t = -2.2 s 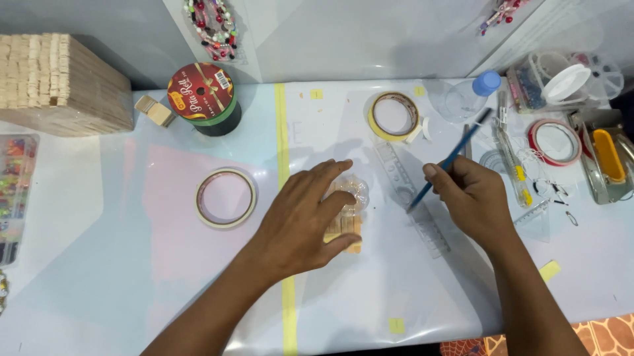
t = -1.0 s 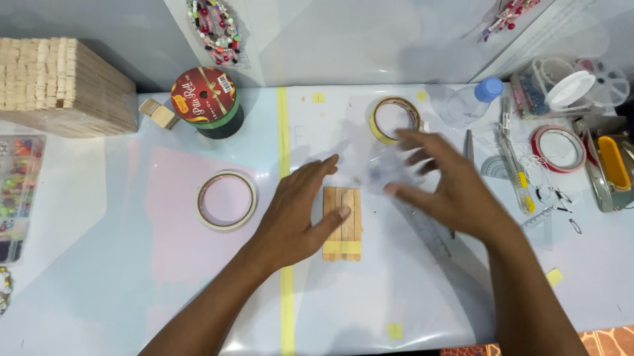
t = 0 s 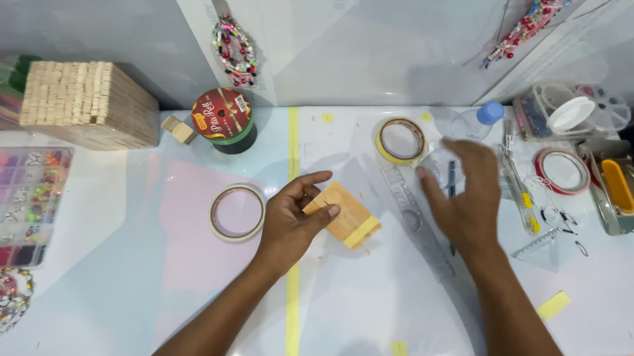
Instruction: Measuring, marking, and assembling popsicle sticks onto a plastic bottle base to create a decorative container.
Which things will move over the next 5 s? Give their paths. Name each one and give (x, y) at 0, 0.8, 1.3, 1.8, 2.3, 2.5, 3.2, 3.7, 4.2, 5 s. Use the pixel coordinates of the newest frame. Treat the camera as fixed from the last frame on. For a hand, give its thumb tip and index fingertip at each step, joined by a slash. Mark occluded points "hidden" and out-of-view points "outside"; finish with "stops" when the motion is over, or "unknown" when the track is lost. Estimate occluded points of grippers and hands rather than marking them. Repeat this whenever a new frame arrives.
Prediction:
taped popsicle stick panel: (343, 215) (359, 203) (328, 213) (327, 217) (250, 180) (270, 184) (294, 196) (325, 215) (344, 224) (354, 228)
clear semicircular protractor: (499, 189) (499, 189) (499, 189) (499, 189) (501, 187) (501, 187) (504, 185) (534, 175) (392, 209) (367, 218)
yellow and clear utility knife: (521, 192) (521, 192) (521, 192) (521, 192) (521, 192) (521, 192) (523, 183) (524, 176) stops
left hand: (332, 208)/(326, 175) (339, 209)/(333, 188) (315, 194)/(317, 191) (323, 197)/(320, 208) (230, 157)/(242, 157) (253, 171)/(259, 160) (281, 178)/(284, 179) (320, 194)/(322, 207) (337, 215)/(346, 203) (354, 223)/(359, 219)
right hand: (423, 167)/(443, 141) (384, 198)/(382, 197) (417, 219)/(429, 210) (398, 224)/(413, 214) (478, 161)/(480, 160) (525, 171)/(522, 174) (511, 187)/(503, 182) (545, 159)/(542, 160) (400, 208)/(399, 173) (368, 216)/(383, 187)

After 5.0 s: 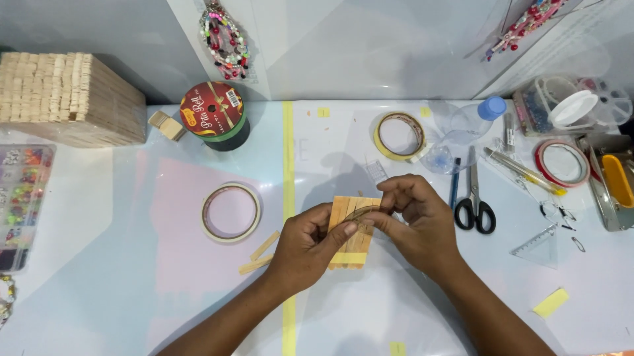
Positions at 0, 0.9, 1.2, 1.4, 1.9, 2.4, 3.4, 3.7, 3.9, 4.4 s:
taped popsicle stick panel: (352, 231) (347, 226) (346, 226) (345, 224) (345, 224) (344, 223) (344, 215) stops
clear semicircular protractor: (365, 219) (351, 208) (350, 206) (349, 206) (347, 206) (345, 205) (360, 197) (361, 197) (359, 196) (355, 199)
left hand: (351, 225)/(356, 220) (347, 221)/(353, 205) (344, 217)/(351, 210) (344, 215)/(352, 213) (332, 213)/(339, 220) (328, 214)/(339, 208) (337, 226)/(335, 184) (338, 226)/(336, 183) (340, 229)/(338, 186) (344, 225)/(344, 190)
right hand: (366, 217)/(381, 187) (370, 218)/(373, 205) (369, 216)/(374, 205) (368, 217)/(373, 209) (364, 221)/(368, 222) (361, 220)/(369, 224) (374, 207)/(379, 207) (373, 207)/(379, 207) (370, 207)/(378, 209) (363, 210)/(373, 222)

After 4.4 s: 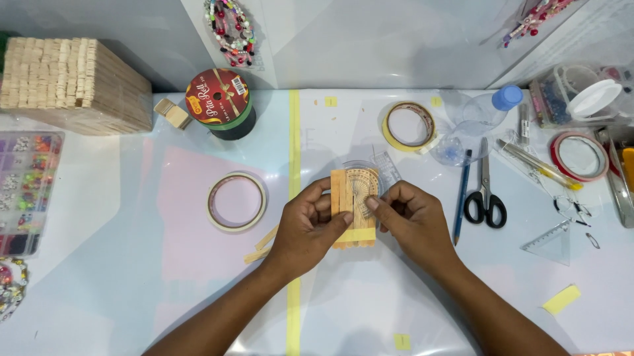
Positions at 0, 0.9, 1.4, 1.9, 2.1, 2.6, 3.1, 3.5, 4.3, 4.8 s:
blue pencil: (463, 198) (463, 198) (463, 198) (463, 198) (463, 198) (463, 198) (463, 198) (463, 198) (463, 198) (487, 200)
taped popsicle stick panel: (355, 209) (345, 209) (345, 211) (350, 213) (351, 214) (351, 214) (349, 214) (349, 215) (338, 214) (342, 220)
clear semicircular protractor: (363, 189) (358, 194) (359, 195) (364, 201) (364, 201) (363, 199) (362, 201) (362, 200) (431, 198) (434, 214)
left hand: (350, 215)/(352, 179) (347, 199)/(345, 184) (347, 202)/(343, 187) (348, 211)/(347, 191) (346, 205)/(350, 188) (345, 205)/(350, 188) (347, 206)/(347, 192) (347, 204)/(348, 191) (331, 202)/(335, 174) (340, 214)/(349, 188)
right hand: (371, 201)/(381, 213) (372, 205)/(374, 208) (371, 208)/(372, 212) (367, 208)/(368, 209) (367, 207)/(369, 209) (367, 206)/(371, 210) (365, 208)/(369, 212) (367, 208)/(368, 211) (439, 211)/(436, 188) (454, 192)/(471, 203)

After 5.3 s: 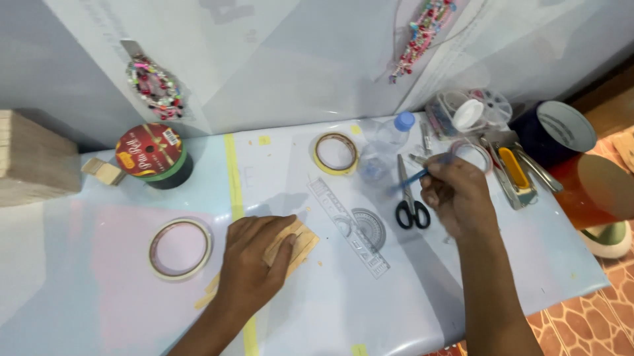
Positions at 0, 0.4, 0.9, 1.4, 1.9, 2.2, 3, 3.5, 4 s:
blue pencil: (424, 173) (323, 238) (307, 252) (264, 267) (268, 271) (270, 274) (290, 239) (327, 282) (323, 306)
yellow and clear utility knife: (418, 159) (418, 159) (418, 159) (418, 159) (442, 162) (475, 171) (303, 237) (345, 281) (337, 302)
left hand: (289, 237)/(292, 221) (286, 248)/(281, 223) (262, 232)/(271, 230) (272, 216)/(288, 210) (291, 234)/(301, 252) (285, 226)/(296, 243) (296, 239)/(308, 232) (336, 287)/(344, 286) (330, 309)/(338, 308)
right hand: (431, 167)/(430, 168) (345, 233)/(341, 234) (320, 262)/(321, 256) (427, 193)/(423, 186) (437, 167)/(436, 157) (480, 180)/(475, 176) (320, 247)/(308, 223) (354, 299)/(345, 271) (346, 317)/(336, 290)

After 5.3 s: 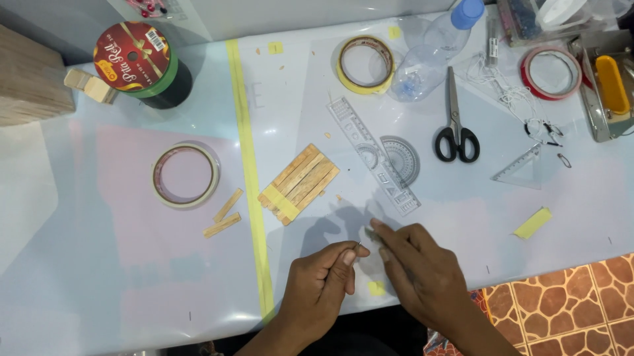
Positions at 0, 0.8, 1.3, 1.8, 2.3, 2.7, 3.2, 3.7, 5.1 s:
blue pencil: (352, 249) (356, 258) (355, 257) (351, 257) (346, 257) (350, 255) (352, 262) stops
yellow and clear utility knife: (377, 240) (371, 257) (379, 251) (374, 250) (364, 257) (378, 244) (376, 248) (379, 244) (374, 256)
left hand: (350, 255)/(368, 253) (355, 258)/(376, 265) (355, 261)/(370, 261) (356, 265)/(364, 257) (358, 263)/(363, 256) (359, 262)/(361, 255) (363, 267)/(363, 261) (365, 270)/(364, 261) (359, 265)/(368, 259)
right hand: (387, 252)/(376, 222) (383, 269)/(371, 239) (386, 262)/(375, 233) (383, 263)/(373, 232) (375, 268)/(362, 238) (389, 260)/(379, 228) (385, 262)/(374, 231) (389, 261)/(378, 229) (384, 270)/(372, 240)

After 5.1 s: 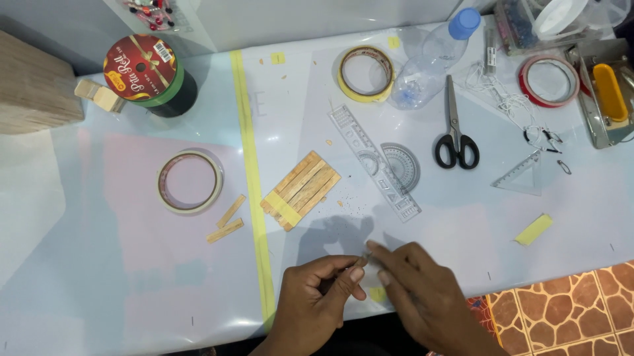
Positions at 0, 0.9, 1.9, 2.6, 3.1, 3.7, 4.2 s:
blue pencil: (354, 265) hidden hidden (266, 237) stops
taped popsicle stick panel: (300, 190) (270, 150) stops
yellow and clear utility knife: (373, 261) (463, 188) stops
clear plastic ruler: (374, 163) (371, 157) (386, 142) stops
left hand: (359, 270)/(368, 265) (277, 188)/(276, 187) (292, 193)/(289, 168) (431, 255)/(392, 194) (491, 278)/(443, 209) (481, 272)/(438, 206) (494, 267)/(444, 199)
right hand: (384, 275)/(372, 245) (388, 197)/(385, 176) (418, 232)/(388, 222) (513, 231)/(496, 208) (524, 240)/(513, 221) (549, 211)/(534, 194) (571, 202)/(555, 179)

